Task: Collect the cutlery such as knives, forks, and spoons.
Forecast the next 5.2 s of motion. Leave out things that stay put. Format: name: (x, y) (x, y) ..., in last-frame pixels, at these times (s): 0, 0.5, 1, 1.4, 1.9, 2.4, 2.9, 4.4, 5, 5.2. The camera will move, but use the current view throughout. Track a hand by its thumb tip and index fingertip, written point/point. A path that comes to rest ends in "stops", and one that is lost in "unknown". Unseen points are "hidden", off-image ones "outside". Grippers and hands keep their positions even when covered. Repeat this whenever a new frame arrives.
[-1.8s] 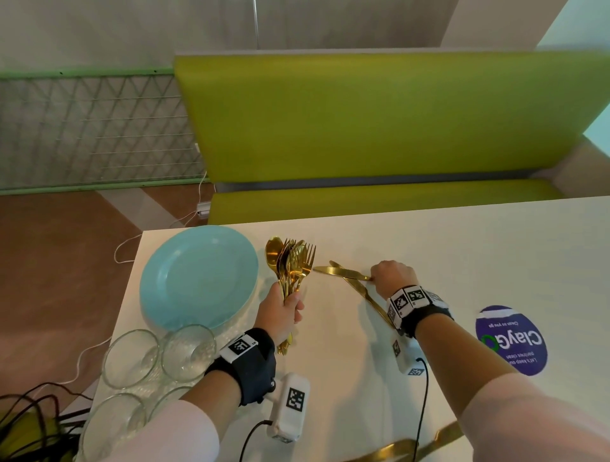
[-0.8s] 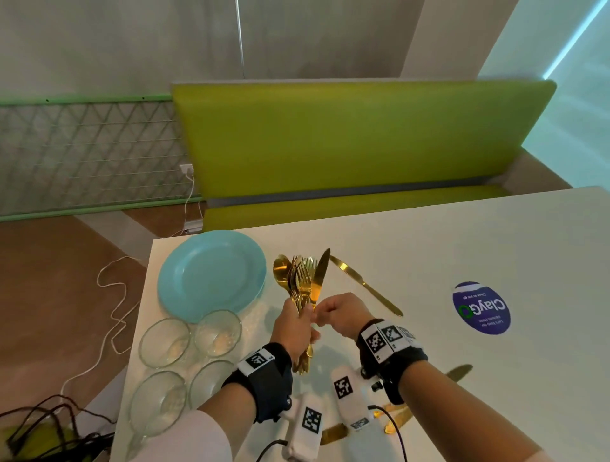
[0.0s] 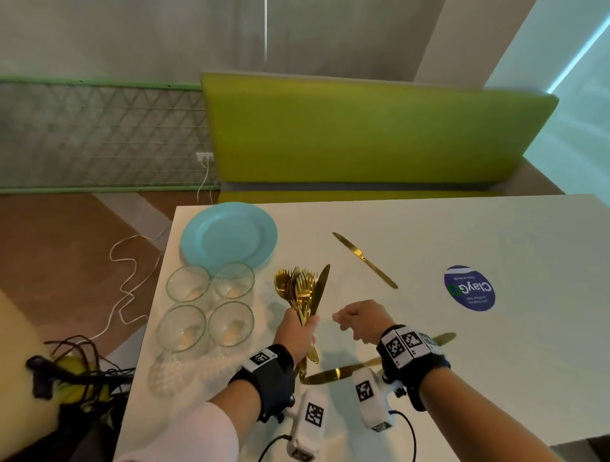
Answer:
bunch of gold spoons and forks: (299, 305) (276, 315) (275, 311) (278, 306) (276, 306) (277, 297) (278, 296) (274, 311) stops
gold knife: (315, 303) (289, 315) (292, 310) (297, 306) (299, 310) (302, 301) stops
gold knife: (345, 371) (345, 371) (345, 371) (345, 371) (345, 371) (349, 371) (347, 376) (349, 280) (341, 268) (340, 258)
gold knife: (434, 344) (434, 344) (434, 344) (434, 344) (434, 344) (434, 344) (434, 344) (416, 355) (370, 299) (348, 265)
left hand: (312, 314)/(305, 317) (283, 335)/(271, 326) (286, 326)/(267, 328) (289, 323)/(268, 322) (296, 325)/(262, 320) (294, 310)/(278, 295) (295, 300)/(288, 293) (340, 303)/(338, 310) (335, 286)/(340, 297) (339, 273)/(347, 283)
right hand: (334, 311)/(335, 318) (342, 322)/(342, 329) (354, 334)/(353, 340) (360, 347)/(359, 350) (363, 358)/(363, 354) (363, 360)/(357, 357) (367, 362)/(361, 360) (396, 352)/(402, 369) (366, 313)/(363, 318) (346, 283)/(343, 286)

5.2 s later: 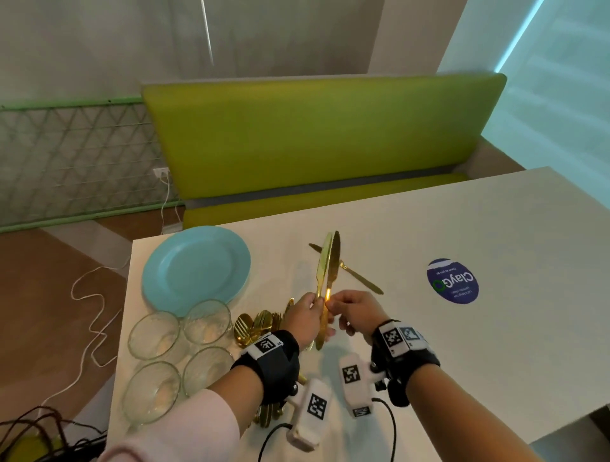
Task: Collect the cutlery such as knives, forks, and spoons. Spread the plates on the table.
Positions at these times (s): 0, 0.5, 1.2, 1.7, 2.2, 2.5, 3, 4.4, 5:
gold knife: (320, 281) (289, 268) (305, 283) (294, 307) (304, 345) (311, 350) (289, 339) hidden hidden
gold knife: (330, 286) (292, 264) (311, 279) (300, 307) (306, 346) (312, 351) (291, 340) hidden hidden
gold knife: (347, 269) (343, 266) (327, 288) (306, 311) (308, 342) (314, 347) (293, 337) hidden hidden
left hand: (321, 296)/(331, 305) (289, 279)/(300, 286) (306, 297)/(317, 305) (294, 331)/(310, 337) (301, 358)/(319, 385) (264, 346)/(266, 344) (250, 336)/(253, 332) (185, 278)/(189, 273) (171, 242)/(174, 241)
right hand: (330, 305)/(327, 309) (352, 271)/(353, 271) (328, 293)/(327, 298) (301, 324)/(299, 328) (304, 352)/(298, 362) (311, 355)/(317, 363) (299, 348)/(302, 349) (268, 282)/(271, 285) (238, 270)/(244, 274)

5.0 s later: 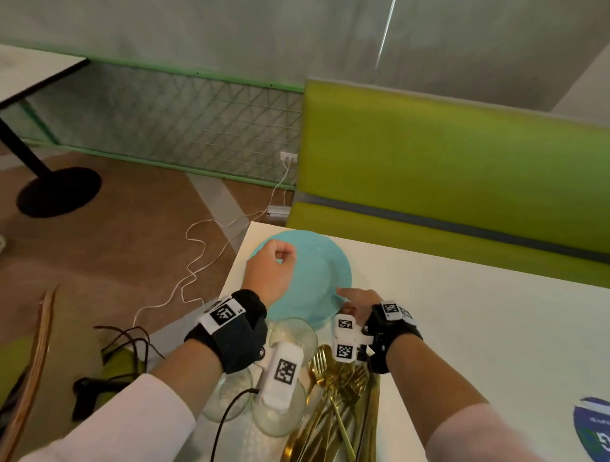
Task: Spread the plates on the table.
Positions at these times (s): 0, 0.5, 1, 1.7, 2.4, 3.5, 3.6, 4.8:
light blue plate: (303, 276) (321, 276) (397, 282) outside outside outside outside outside
light blue plate: hidden hidden hidden hidden hidden (588, 356) (592, 361) outside
left hand: (291, 250)/(294, 249) (295, 263)/(298, 261) (311, 268)/(310, 273) (436, 398)/(475, 409) outside outside/(592, 351) outside/(597, 356) outside
right hand: (336, 295)/(338, 300) (354, 278)/(353, 285) (459, 308)/(450, 308) outside outside outside outside outside

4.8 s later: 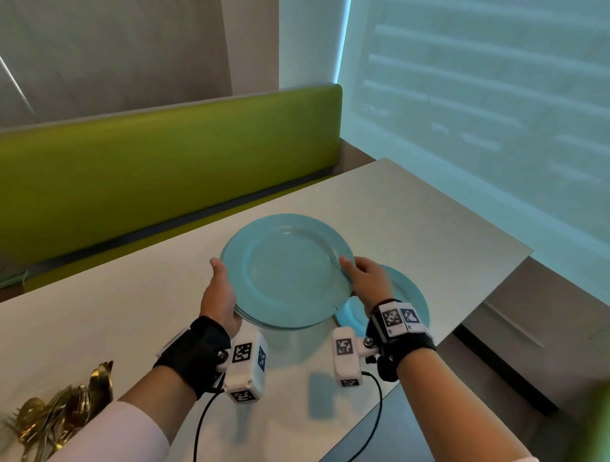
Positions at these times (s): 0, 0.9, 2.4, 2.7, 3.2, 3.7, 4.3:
light blue plate: (287, 270) (277, 358) (264, 385) stops
light blue plate: hidden (100, 295) (165, 315) (202, 266) (285, 213) (309, 228) (304, 221)
light blue plate: hidden hidden hidden (179, 285) (186, 249) stops
left hand: (215, 257)/(241, 261) outside/(20, 321) (58, 318)/(98, 309) (108, 276)/(126, 267) (129, 249)/(138, 246) (139, 243)/(147, 244) (137, 246)/(144, 248)
right hand: (340, 259)/(337, 265) (328, 385)/(318, 380) (232, 315)/(223, 327) (254, 253)/(256, 254) (315, 224)/(313, 222) (328, 239)/(329, 244) (312, 221)/(327, 241)

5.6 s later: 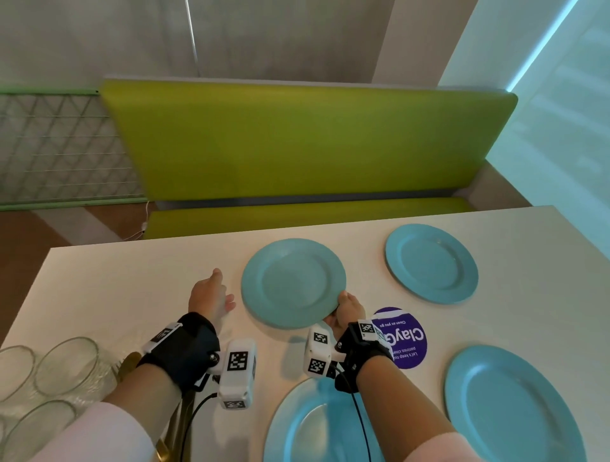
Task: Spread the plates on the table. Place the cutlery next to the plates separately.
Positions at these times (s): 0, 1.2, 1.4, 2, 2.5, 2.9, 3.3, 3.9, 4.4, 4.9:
bunch of gold spoons and forks: (133, 370) (133, 370) (133, 370) (150, 383) (160, 380) (161, 379) (169, 357) (200, 374) (219, 363) (292, 348)
gold spoon: hidden hidden hidden hidden hidden hidden hidden hidden (240, 420) (414, 443)
left hand: (217, 270)/(225, 277) (146, 391)/(149, 399) (148, 424)/(143, 421) (154, 425)/(146, 413) (169, 410)/(156, 415) (157, 410)/(154, 407) (162, 380)/(166, 381) (191, 408)/(202, 396) (218, 395)/(224, 396) (288, 375)/(295, 379)
right hand: (341, 294)/(329, 294) (228, 412)/(231, 409) (200, 436)/(206, 428) (222, 440)/(225, 440) (222, 440)/(225, 440) (226, 437)/(227, 441) (207, 412)/(203, 412) (201, 406)/(189, 416) (257, 398)/(245, 416) (412, 434)/(403, 439)

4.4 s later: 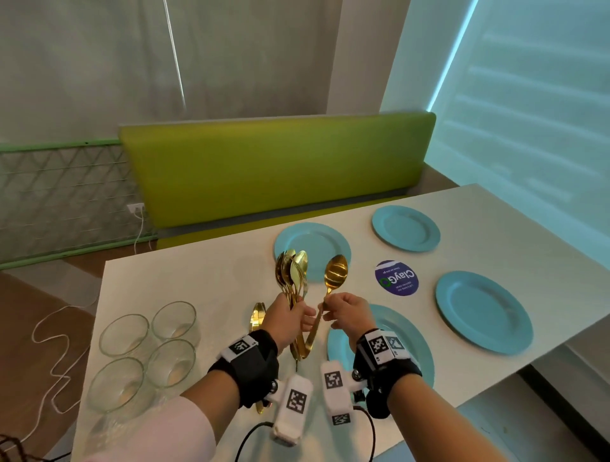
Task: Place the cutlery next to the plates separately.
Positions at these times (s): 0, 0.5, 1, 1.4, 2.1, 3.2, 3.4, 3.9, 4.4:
bunch of gold spoons and forks: (293, 288) (355, 261) (362, 257) (358, 256) (332, 266) (248, 330) (250, 338) stops
gold spoon: (325, 300) (426, 317) (422, 332) (417, 330) (420, 334) stops
left hand: (302, 300)/(304, 302) (337, 292)/(344, 290) (343, 290)/(348, 291) (340, 288)/(346, 289) (321, 300)/(332, 301) (263, 329)/(269, 330) (264, 336)/(270, 340) (262, 342)/(266, 343) (264, 342)/(268, 342)
right hand: (326, 298)/(324, 304) (423, 319)/(418, 323) (422, 335)/(419, 336) (419, 332)/(417, 333) (329, 310)/(338, 307) (328, 382)/(327, 384) (335, 388)/(335, 390) (341, 382)/(339, 383) (340, 381)/(339, 381)

